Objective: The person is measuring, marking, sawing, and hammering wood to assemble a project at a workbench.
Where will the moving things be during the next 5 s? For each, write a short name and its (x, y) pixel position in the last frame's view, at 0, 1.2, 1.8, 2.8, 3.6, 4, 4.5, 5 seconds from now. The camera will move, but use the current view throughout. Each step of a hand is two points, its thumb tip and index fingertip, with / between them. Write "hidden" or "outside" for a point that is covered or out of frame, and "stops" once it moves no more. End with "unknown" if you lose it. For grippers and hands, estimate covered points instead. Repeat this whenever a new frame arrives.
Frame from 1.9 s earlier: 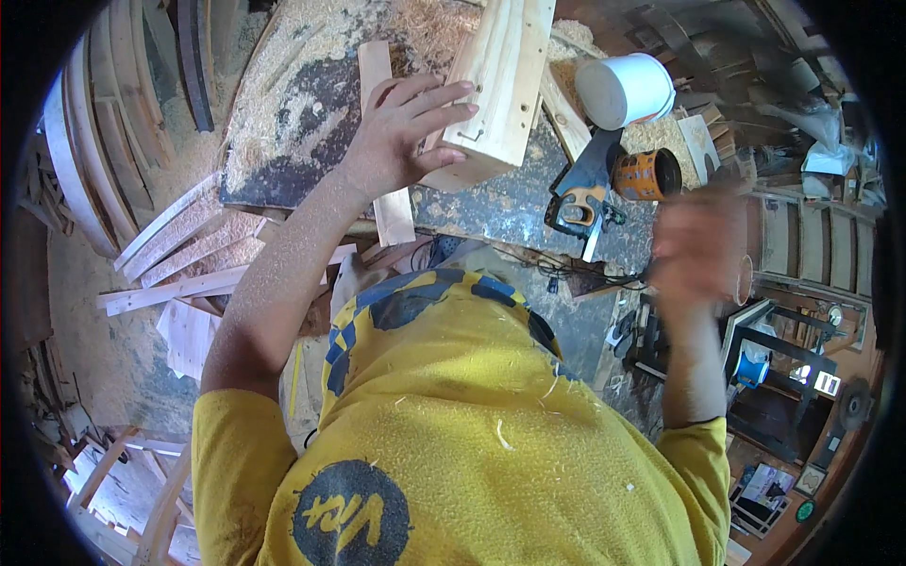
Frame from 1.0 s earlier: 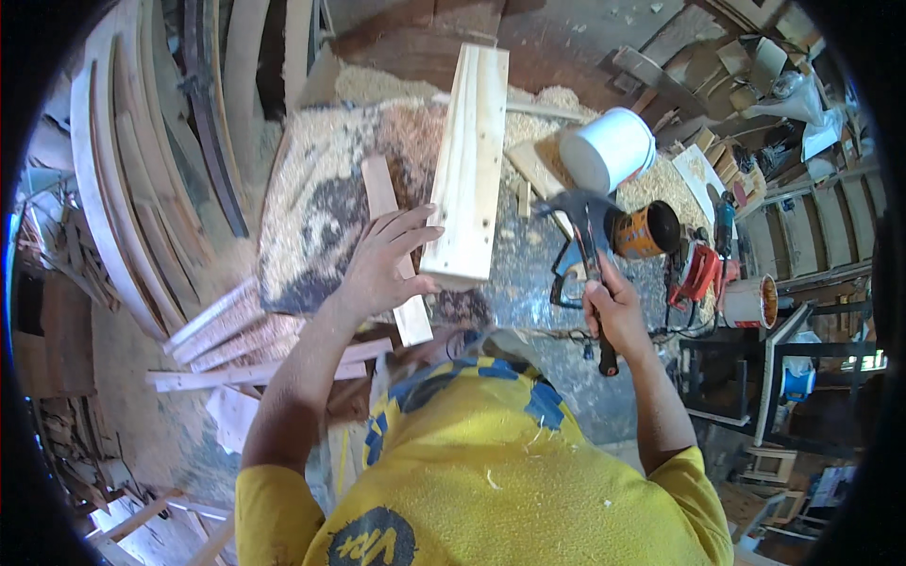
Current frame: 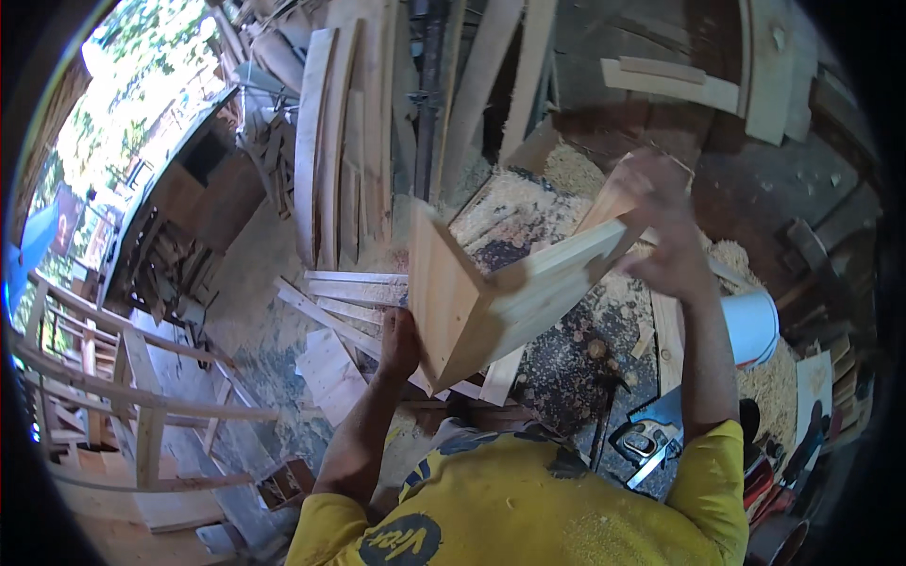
wooden panel assembly with side rails: (524, 290) (435, 296) (452, 273) stops
long curved wooden plank: (689, 255) (689, 255) (689, 255) (670, 228) (539, 391) (524, 328) (304, 287) (283, 393)
left hand: (400, 310)/(420, 322) (356, 343)/(359, 335) (355, 310)/(352, 292) (316, 310)/(298, 295) (412, 448)/(407, 435) (434, 462)/(405, 409) (389, 422)/(348, 364) (201, 387)/(201, 366)
right hand: (622, 246)/(639, 176) (453, 205)/(456, 199) (660, 265)/(649, 271) (642, 244)/(640, 238) (685, 346)/(634, 277) (613, 326)/(541, 233) (395, 411)/(388, 336) (475, 290)/(480, 256)

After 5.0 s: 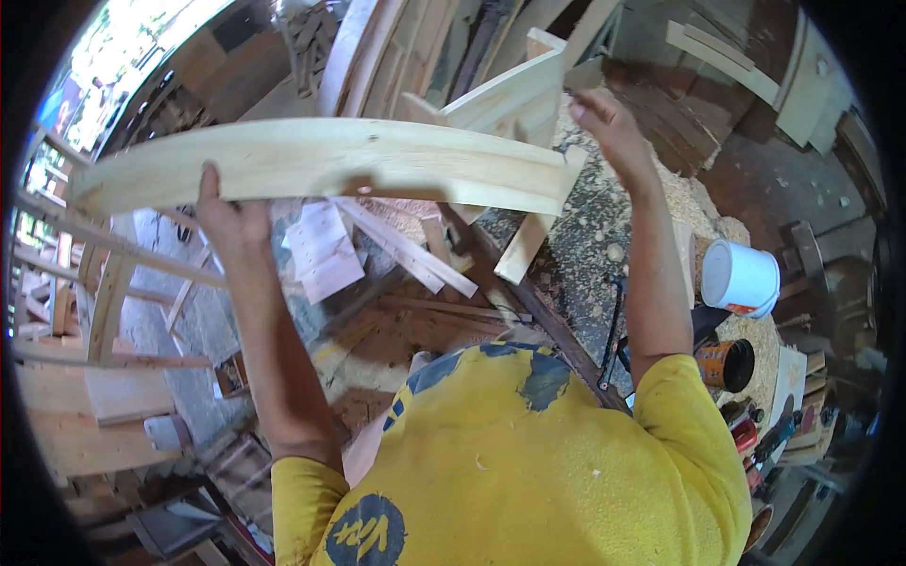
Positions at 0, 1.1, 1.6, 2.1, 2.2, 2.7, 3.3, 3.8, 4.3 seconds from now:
claw hammer: (614, 325) hidden hidden (617, 324) (615, 327) (617, 313) (641, 406) hidden hidden
long curved wooden plank: (326, 158) (271, 223) (227, 238) (481, 300) (495, 306) (483, 298) (498, 302) (515, 312) (479, 303)
left hand: (210, 163)/(217, 146) (208, 213)/(223, 193) (200, 214)/(188, 203) (405, 325)/(409, 340) (426, 342)/(432, 363) (450, 286)/(491, 315) (457, 303)/(477, 333) (500, 309)/(509, 327) (462, 287)/(492, 299)
right hand: (562, 107)/(562, 94) (534, 315)/(514, 255) (547, 309)/(543, 292) (598, 389)/(607, 379) (603, 399)/(612, 394) (608, 350)/(621, 332) (618, 416)/(624, 413) (662, 418)/(680, 408) (661, 392)/(671, 376)

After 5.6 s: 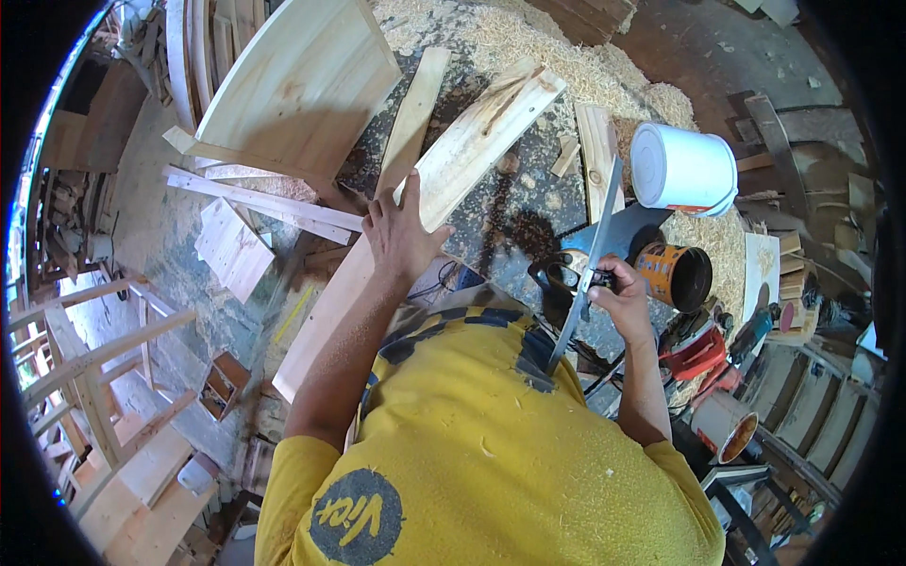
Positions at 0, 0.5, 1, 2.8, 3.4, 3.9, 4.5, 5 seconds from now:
long curved wooden plank: (411, 212) (470, 204) (499, 178) (493, 170) (501, 170) (502, 170) (521, 150) (525, 146)
combination square: (590, 272) (546, 185) (528, 160) (528, 149) (536, 163) (518, 159) stops
left hand: (444, 232)/(410, 174) (483, 216)/(472, 181) (489, 198)/(489, 179) (520, 185)/(528, 171) (493, 185)/(482, 170) (507, 190)/(496, 160) (505, 196)/(503, 163) (508, 194)/(506, 162)
right hand: (585, 291)/(592, 276) (545, 202)/(550, 195) (541, 185)/(539, 181) (530, 235)/(520, 226) (531, 237)/(519, 238) (501, 225)/(488, 240) (499, 222)/(489, 238) (510, 223)/(499, 229)

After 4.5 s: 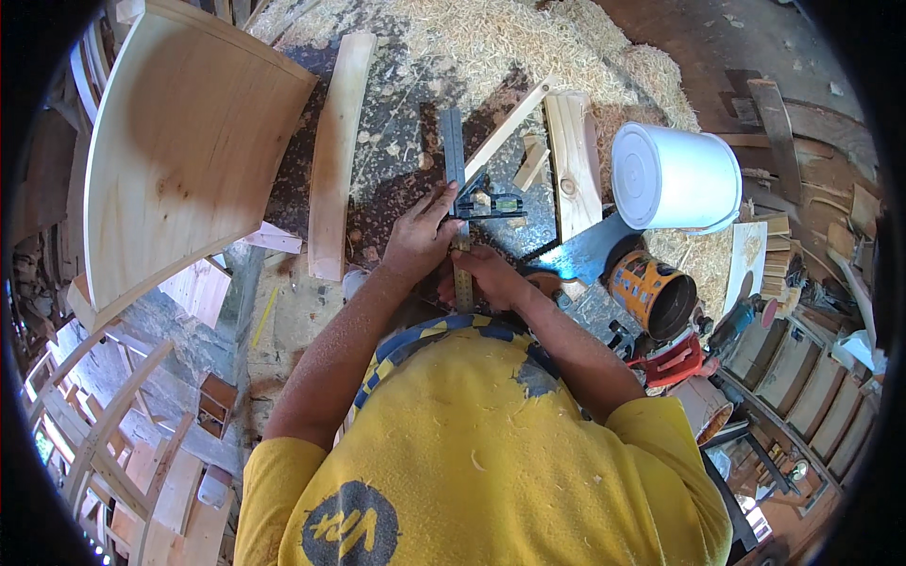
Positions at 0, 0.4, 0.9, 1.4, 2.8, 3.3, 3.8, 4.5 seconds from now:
long curved wooden plank: (474, 163) (479, 159) (476, 162) (476, 157) (476, 158) (482, 152) (400, 261) (395, 265)
pencil: hidden hidden hidden hidden (577, 245) (489, 162) (477, 166) (476, 169)
right hand: (454, 253)/(444, 269) (466, 251)/(454, 257) (787, 272)/(770, 227) unknown

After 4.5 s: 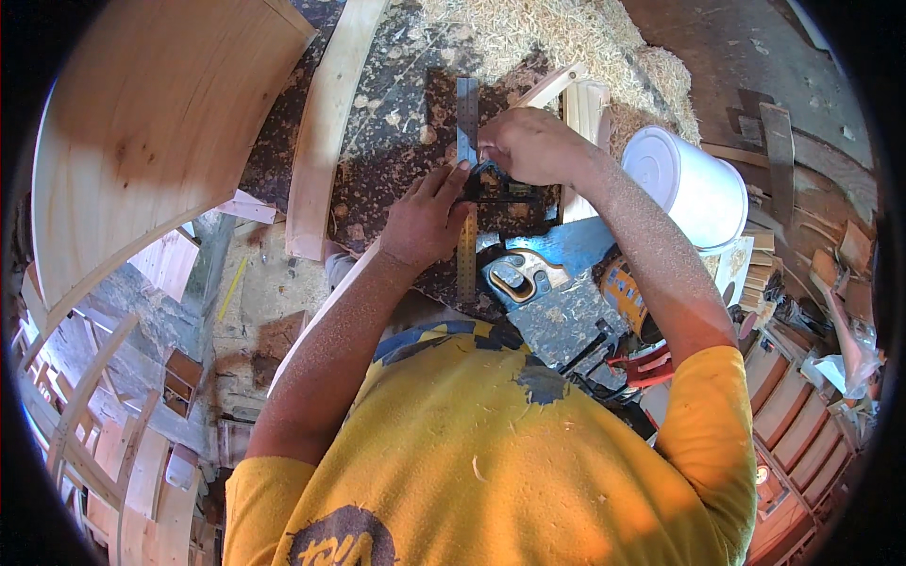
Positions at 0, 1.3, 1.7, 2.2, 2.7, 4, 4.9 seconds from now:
long curved wooden plank: (385, 248) (426, 180) (370, 163) (385, 146) (372, 134) (395, 138) (374, 150)
combination square: (473, 187) (594, 213) (458, 222) (444, 204) (439, 198) (464, 166) (403, 199)
pencil: (486, 150) (593, 292) (499, 256) (479, 232) (482, 232) (515, 192) (438, 233)
left hand: (467, 206)/(465, 163) (391, 239)/(410, 180) (374, 201)/(386, 149) (365, 185)/(378, 128) (366, 162)/(375, 119) (382, 193)/(383, 125) (366, 202)/(384, 138)
right hand: (495, 149)/(492, 142) (569, 285)/(575, 288) (488, 256)/(477, 258) (467, 236)/(458, 242) (467, 232)/(459, 238) (501, 197)/(499, 202) (431, 236)/(432, 236)

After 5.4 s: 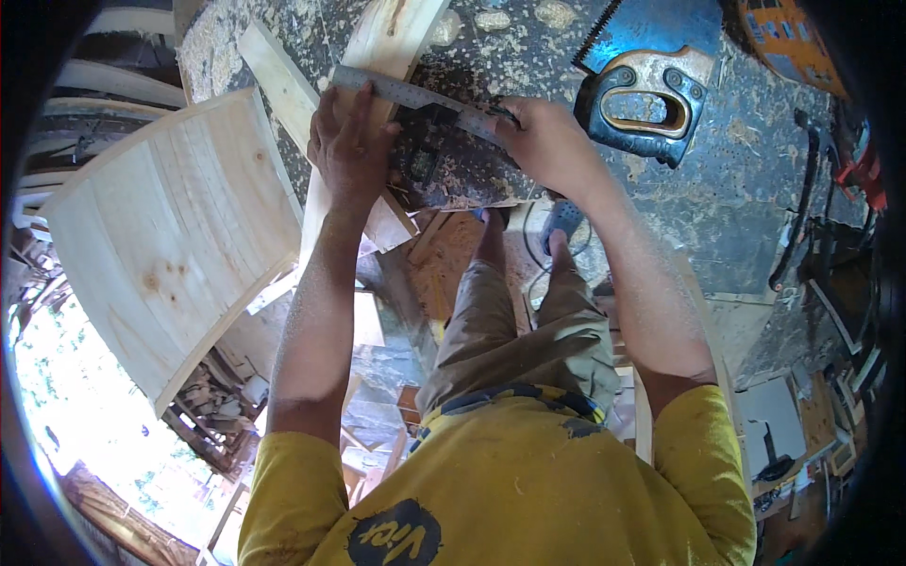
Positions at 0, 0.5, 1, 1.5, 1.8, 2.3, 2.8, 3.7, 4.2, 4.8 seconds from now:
long curved wooden plank: (361, 113) (357, 107) (363, 75) (346, 104) (346, 104) (342, 127) (353, 115) (350, 113) stops
combination square: (432, 116) (429, 120) (407, 132) (317, 233) (420, 198) (404, 126) (405, 109) (414, 100) stops
pencil: (505, 115) hidden hidden hidden (549, 163) (540, 132) (526, 112) (543, 105) (557, 104) (364, 55)
left hand: (391, 128)/(369, 86) (382, 128)/(344, 88) (338, 130)/(311, 107) (269, 212)/(303, 190) (411, 223)/(392, 185) (382, 126)/(327, 86) (419, 155)/(375, 92) (422, 143)/(378, 86) (423, 145)/(382, 86) (427, 148)/(388, 91)
right hand: (492, 123)/(502, 123) (519, 143)/(525, 144) (501, 162)/(505, 173) (456, 177)/(461, 180) (487, 186)/(500, 170) (498, 140)/(526, 147) (488, 130)/(515, 139) (503, 124)/(515, 130) (536, 110)/(558, 122) (369, 69)/(371, 50)

